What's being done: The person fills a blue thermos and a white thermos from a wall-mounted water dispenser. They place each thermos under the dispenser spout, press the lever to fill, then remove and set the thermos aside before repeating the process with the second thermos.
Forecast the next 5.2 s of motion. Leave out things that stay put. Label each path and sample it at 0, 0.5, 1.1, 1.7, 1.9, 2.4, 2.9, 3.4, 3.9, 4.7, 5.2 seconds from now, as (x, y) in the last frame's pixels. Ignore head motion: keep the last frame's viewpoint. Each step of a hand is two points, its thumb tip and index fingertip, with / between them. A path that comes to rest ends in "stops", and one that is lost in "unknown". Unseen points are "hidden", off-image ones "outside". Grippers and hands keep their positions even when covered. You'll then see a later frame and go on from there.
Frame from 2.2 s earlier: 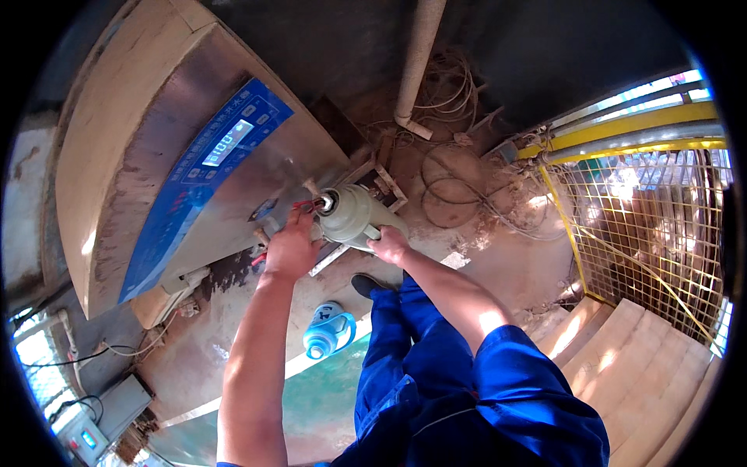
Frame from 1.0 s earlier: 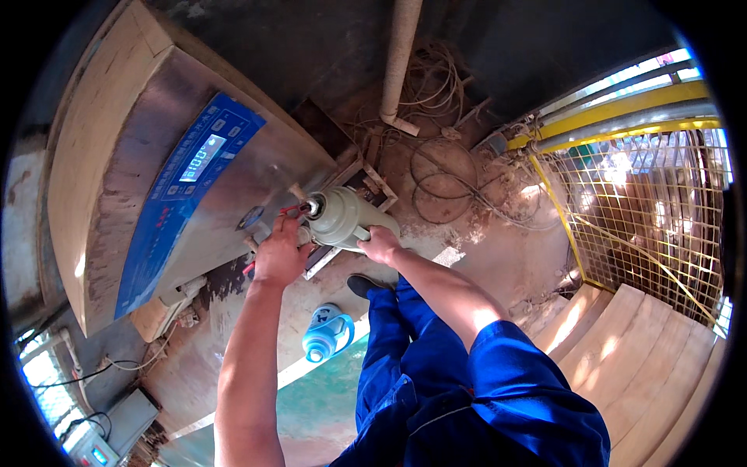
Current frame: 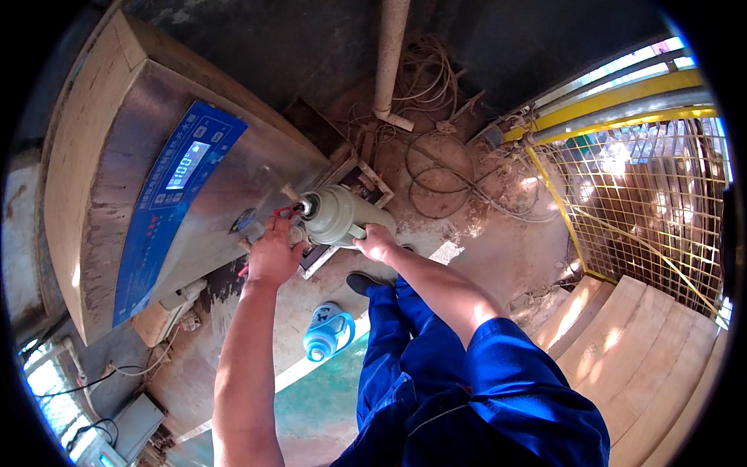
pale greenish-white thermos: (341, 217) (341, 216) (341, 216) (342, 216) (342, 216) (343, 215) (344, 217) (359, 219) (388, 252) (369, 377) (367, 386)
small white thermos stopper: (296, 235) (296, 235) (295, 234) (296, 234) (296, 235) (297, 235) (295, 224) (292, 242) (338, 287) (356, 410) hidden
left hand: (301, 246)/(287, 225) (300, 246)/(287, 224) (300, 246)/(286, 224) (300, 246)/(286, 225) (300, 246)/(286, 225) (300, 246)/(286, 226) (302, 228)/(288, 218) (295, 250)/(283, 243) (350, 297)/(329, 280) (373, 413)/(344, 403) (386, 411)/(368, 408)

